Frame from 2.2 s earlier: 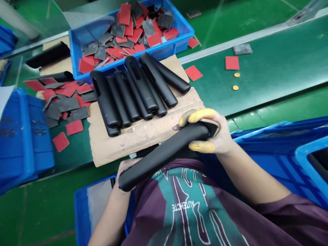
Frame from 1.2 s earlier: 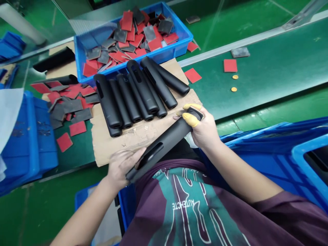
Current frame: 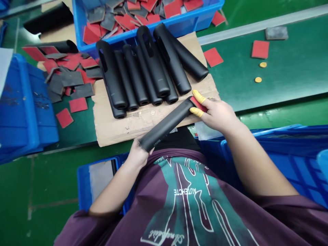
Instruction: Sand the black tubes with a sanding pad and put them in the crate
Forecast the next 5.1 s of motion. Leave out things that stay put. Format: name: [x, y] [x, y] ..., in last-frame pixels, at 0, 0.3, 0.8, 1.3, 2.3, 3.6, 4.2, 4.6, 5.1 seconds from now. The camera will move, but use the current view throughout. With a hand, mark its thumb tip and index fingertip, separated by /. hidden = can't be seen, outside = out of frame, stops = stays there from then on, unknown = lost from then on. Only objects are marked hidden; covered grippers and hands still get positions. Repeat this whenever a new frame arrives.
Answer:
red and grey sanding pad: [198, 104] [196, 102] [186, 104] [190, 104] [155, 142] [179, 112] [162, 133] [169, 122] [192, 98]
left hand: [157, 141]/[158, 139] [145, 150]/[152, 131] [145, 148]/[154, 134] [146, 143]/[155, 133] [155, 148]/[162, 134] [153, 148]/[162, 135] [157, 143]/[158, 135] [158, 143]/[156, 133] unknown
right hand: [190, 110]/[193, 92] [194, 106]/[194, 95] [179, 116]/[175, 106] [182, 115]/[178, 105] [163, 140]/[156, 128] [170, 127]/[166, 116] [167, 130]/[161, 120] [170, 122]/[167, 113] [180, 111]/[177, 101]

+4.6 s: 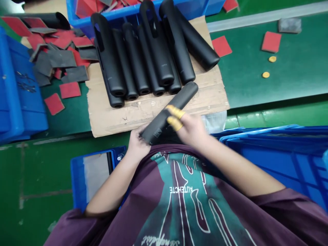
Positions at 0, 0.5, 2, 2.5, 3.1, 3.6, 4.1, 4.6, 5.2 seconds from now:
black plastic tube: [169, 113] hidden [193, 101] [198, 90] [198, 89] [195, 92] [168, 111] [189, 91] [179, 98]
red and grey sanding pad: [170, 114] [196, 89] [190, 106] [194, 97] [180, 108] [208, 88] [185, 110] [204, 107] [208, 91]
right hand: [172, 114]/[168, 104] [183, 102]/[180, 91] [185, 114]/[182, 102] [192, 105]/[192, 92] [181, 116]/[177, 105] [202, 97]/[205, 79] [184, 115]/[179, 86] [178, 122]/[194, 75] [193, 100]/[209, 78]

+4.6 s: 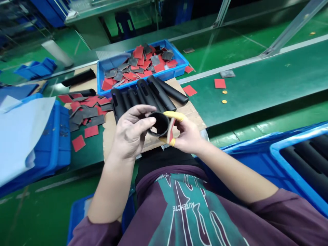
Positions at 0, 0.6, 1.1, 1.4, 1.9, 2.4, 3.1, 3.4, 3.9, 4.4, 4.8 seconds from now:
black plastic tube: [160, 124] [165, 126] [158, 139] [155, 139] [154, 140] [156, 139] [155, 140] [154, 140] stops
red and grey sanding pad: [171, 130] [183, 119] [188, 125] [189, 122] [187, 124] [185, 128] [184, 132] [182, 129] [185, 134] [183, 129] [182, 129]
left hand: [155, 121]/[153, 113] [162, 139]/[162, 121] [159, 144]/[164, 131] [166, 137]/[170, 129] [172, 139]/[170, 128] [173, 139]/[170, 126] [173, 138]/[170, 127] stops
right hand: [161, 139]/[162, 117] [172, 126]/[183, 111] [185, 129]/[184, 115] [186, 126]/[184, 115] [186, 130]/[185, 115] [177, 126]/[181, 118] [176, 127]/[181, 126] [176, 127]/[180, 125] [178, 129]/[182, 128] stops

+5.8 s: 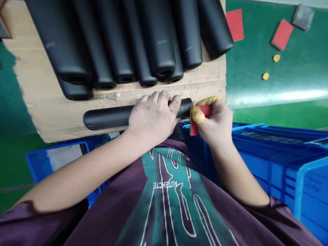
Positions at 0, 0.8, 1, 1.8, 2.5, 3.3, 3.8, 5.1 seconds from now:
black plastic tube: [138, 115] [136, 114] [139, 115] [139, 115] [139, 115] [145, 116] stops
red and grey sanding pad: [200, 118] [200, 111] [199, 121] [198, 121] [200, 111] [201, 107] [199, 103] [191, 107]
left hand: [175, 117]/[176, 100] [175, 118]/[175, 98] [175, 117]/[175, 98] [175, 118]/[176, 97] [175, 118]/[175, 97] [178, 114]/[174, 98] [172, 116]/[169, 102] [170, 114]/[167, 100]
right hand: [190, 106]/[196, 107] [189, 104]/[196, 106] [189, 106]/[196, 108] [190, 107]/[197, 109] [189, 102]/[198, 101] [192, 105]/[203, 85] [185, 104]/[197, 91] [183, 106]/[194, 94]

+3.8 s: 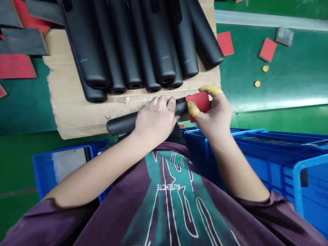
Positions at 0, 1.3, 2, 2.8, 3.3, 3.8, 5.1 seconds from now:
red and grey sanding pad: [198, 105] [192, 108] [189, 109] [198, 104] [189, 114] [194, 102] [191, 105]
right hand: [186, 105]/[196, 95] [184, 108]/[193, 97] [184, 107]/[190, 97] [185, 106]/[192, 97] [183, 107]/[190, 98] [183, 105]/[188, 96] [182, 105]/[187, 97]

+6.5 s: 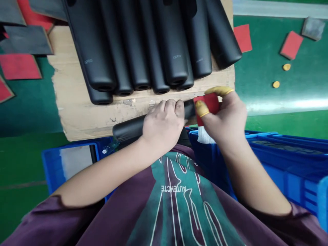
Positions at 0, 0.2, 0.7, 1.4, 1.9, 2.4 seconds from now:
red and grey sanding pad: [207, 108] [197, 122] [211, 107] [215, 110] [196, 120] [212, 103]
right hand: [194, 109]/[199, 101] [191, 113]/[198, 105] [196, 108]/[205, 100] [197, 109]/[207, 101] [195, 111]/[202, 99] [199, 103]/[209, 90]

